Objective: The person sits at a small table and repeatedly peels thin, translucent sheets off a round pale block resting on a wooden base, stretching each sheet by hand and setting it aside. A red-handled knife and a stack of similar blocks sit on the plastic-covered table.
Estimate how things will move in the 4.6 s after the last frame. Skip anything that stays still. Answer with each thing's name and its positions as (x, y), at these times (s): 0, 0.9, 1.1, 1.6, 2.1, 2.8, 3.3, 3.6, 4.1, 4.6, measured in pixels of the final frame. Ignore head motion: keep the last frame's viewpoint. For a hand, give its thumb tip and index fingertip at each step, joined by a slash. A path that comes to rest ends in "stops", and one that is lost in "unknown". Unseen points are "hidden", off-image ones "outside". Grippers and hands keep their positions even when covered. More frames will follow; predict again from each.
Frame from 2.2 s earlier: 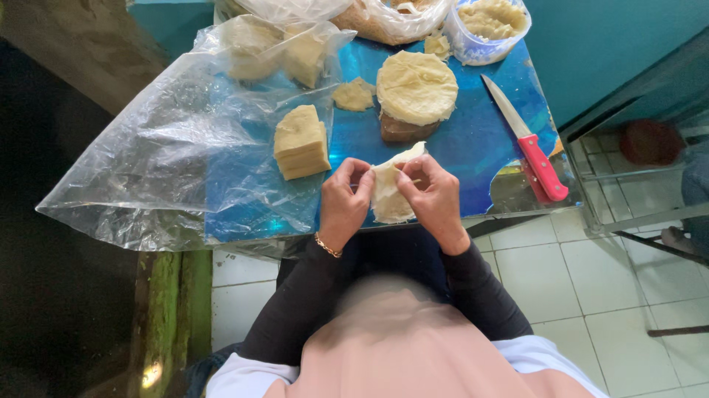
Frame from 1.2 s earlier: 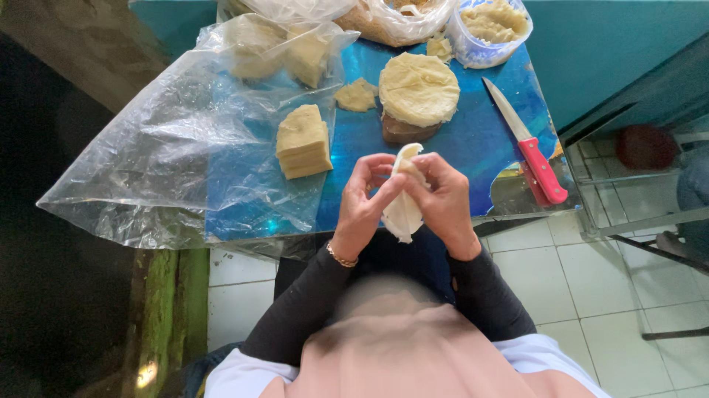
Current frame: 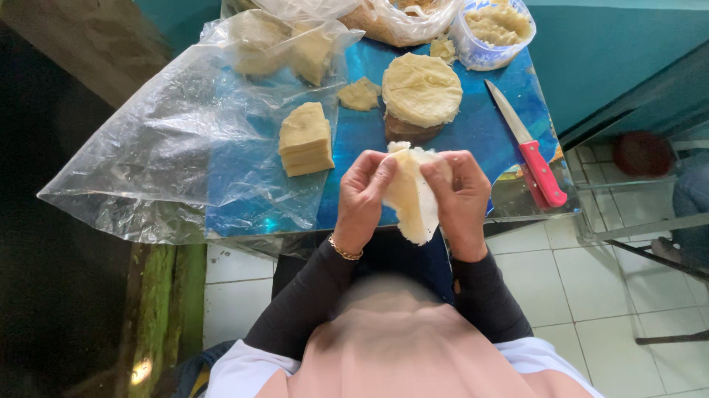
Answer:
thin round pale pastry sheet: (410, 195) (401, 198) (399, 191) (401, 200) (420, 196) (419, 188) (412, 191) (408, 189) (417, 181) (403, 183)
thin round pale pastry sheet: hidden hidden hidden hidden hidden hidden hidden hidden (423, 142) (414, 168)
left hand: (389, 160)/(395, 167) (376, 171)/(380, 171) (362, 173)/(366, 177) (375, 167)/(382, 162) (414, 180)/(406, 164) (421, 173)/(412, 164) (412, 181)/(407, 177) (395, 176)/(392, 165) (406, 174)/(405, 168) (396, 172)/(395, 160)
right hand: (427, 165)/(433, 162) (407, 176)/(412, 169) (419, 172)/(427, 170) (417, 172)/(425, 165) (444, 179)/(433, 158) (437, 162)/(448, 157) (429, 164)/(437, 156) (432, 165)/(441, 162) (434, 167)/(435, 153) (419, 167)/(430, 162)

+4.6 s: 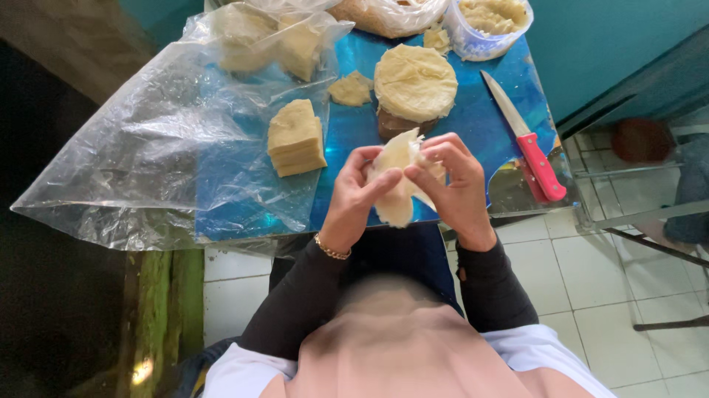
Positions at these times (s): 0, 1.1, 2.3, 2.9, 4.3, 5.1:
thin round pale pastry sheet: (397, 182) (403, 179) (379, 166) (411, 188) stops
thin round pale pastry sheet: (408, 166) (416, 174) (446, 176) (459, 156) (418, 79) (415, 81)
left hand: (389, 171)/(388, 158) (395, 177)/(391, 164) (367, 150)/(363, 139) (436, 167)/(425, 119) (386, 72)/(388, 43) (389, 145)/(389, 142)
right hand: (413, 165)/(424, 160) (417, 163)/(429, 155) (455, 153)/(469, 152) (463, 145)/(465, 130) (440, 64)/(443, 42) (429, 200)/(429, 186)

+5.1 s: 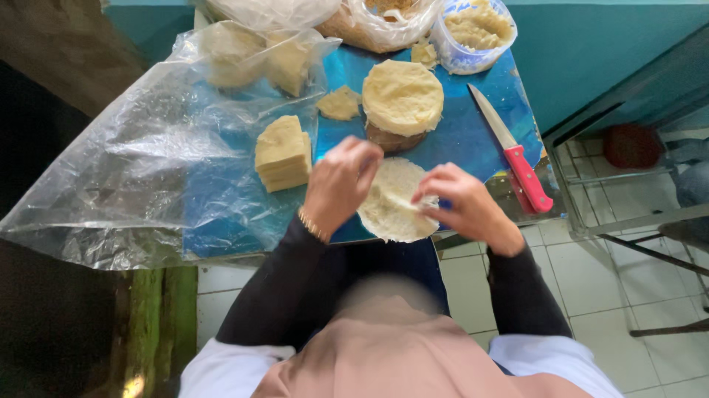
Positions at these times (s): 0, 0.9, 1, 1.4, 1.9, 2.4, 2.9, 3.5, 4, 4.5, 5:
thin round pale pastry sheet: (397, 201) (388, 216) (387, 217) (377, 211) (379, 217) (379, 223) (398, 202) (391, 197) (386, 191) stops
left hand: (376, 161)/(376, 158) (362, 242)/(367, 246) (358, 241)/(363, 244) (349, 217)/(355, 217) (372, 225)/(368, 216) (382, 234)/(373, 218) (379, 201)/(381, 190) (364, 200)/(357, 189) (371, 221)/(358, 184) (361, 213)/(342, 176) (366, 216)/(350, 180)
right hand: (417, 214)/(416, 201) (401, 245)/(401, 234) (412, 235)/(415, 221) (379, 257)/(386, 232) (403, 216)/(395, 215) (407, 216)/(401, 215) (418, 165)/(414, 164) (406, 165)/(409, 154) (392, 230)/(394, 224) (394, 223)/(395, 214) (373, 219)/(376, 214)

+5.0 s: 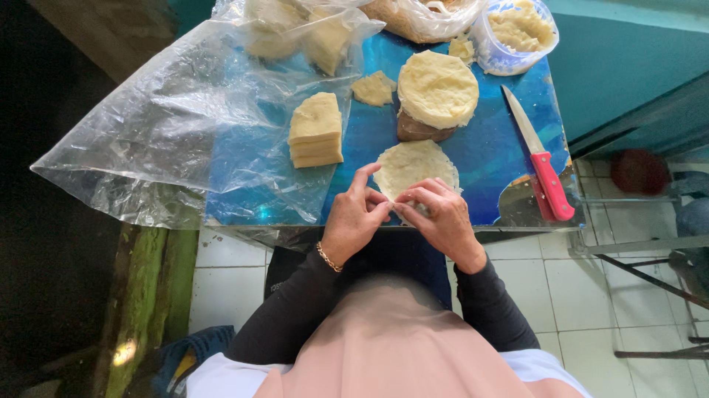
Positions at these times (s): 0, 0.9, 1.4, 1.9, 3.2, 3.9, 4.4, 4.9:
thin round pale pastry sheet: (414, 177) (415, 173) (416, 182) (415, 195) (409, 181) (415, 174) (415, 174) (407, 178)
left hand: (391, 202)/(379, 165) (387, 203)/(377, 161) (385, 204)/(380, 174) (394, 166)/(395, 152) (374, 163)/(388, 149) (381, 170)/(382, 149) (384, 171)/(382, 149) (379, 166)/(378, 146)
right hand: (398, 206)/(402, 201) (394, 198)/(399, 195) (413, 231)/(415, 217) (458, 192)/(457, 185) (423, 150)/(429, 144) (386, 177)/(390, 171) (389, 173)/(393, 170) (398, 175)/(400, 167)

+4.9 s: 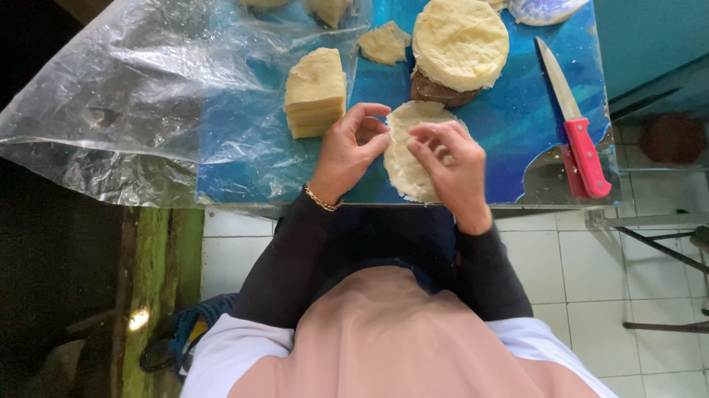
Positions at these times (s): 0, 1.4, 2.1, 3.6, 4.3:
thin round pale pastry sheet: (421, 150) (427, 141) (420, 145) (417, 187) (426, 159)
left hand: (389, 136)/(388, 112) (438, 175)/(432, 173) (415, 146)/(416, 135) (396, 175)/(389, 158) (401, 134)/(400, 118)
right hand: (411, 147)/(413, 137) (464, 188)/(469, 166) (437, 125)/(437, 114) (441, 173)/(451, 165) (454, 108)/(455, 99)

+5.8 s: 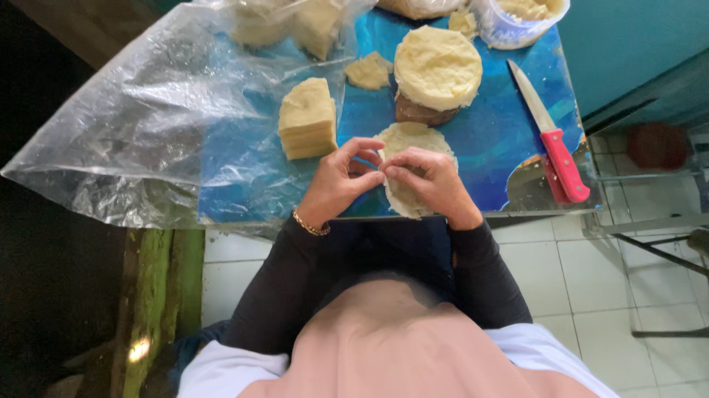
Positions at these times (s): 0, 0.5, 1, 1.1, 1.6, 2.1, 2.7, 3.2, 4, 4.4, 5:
thin round pale pastry sheet: (417, 164) (411, 158) (409, 161) (415, 158) (415, 161) (416, 157) (430, 191) (408, 164) (408, 164) (408, 164) (408, 156)
left hand: (382, 177)/(381, 146) (378, 175)/(380, 149) (396, 164)/(390, 156) (401, 157)/(396, 150) (402, 164)/(398, 153) (396, 159)/(396, 153) (399, 150)/(399, 145) (371, 188)/(372, 175) (390, 215)/(390, 208) (396, 232)/(400, 224) (418, 195)/(414, 197)
right hand: (390, 173)/(388, 166) (378, 203)/(397, 174) (409, 156)/(409, 151) (415, 147)/(413, 141) (414, 156)/(411, 157) (444, 191)/(449, 170) (464, 156)/(470, 151) (431, 183)/(433, 176) (416, 211)/(419, 202) (414, 209)/(415, 203) (422, 191)/(420, 190)

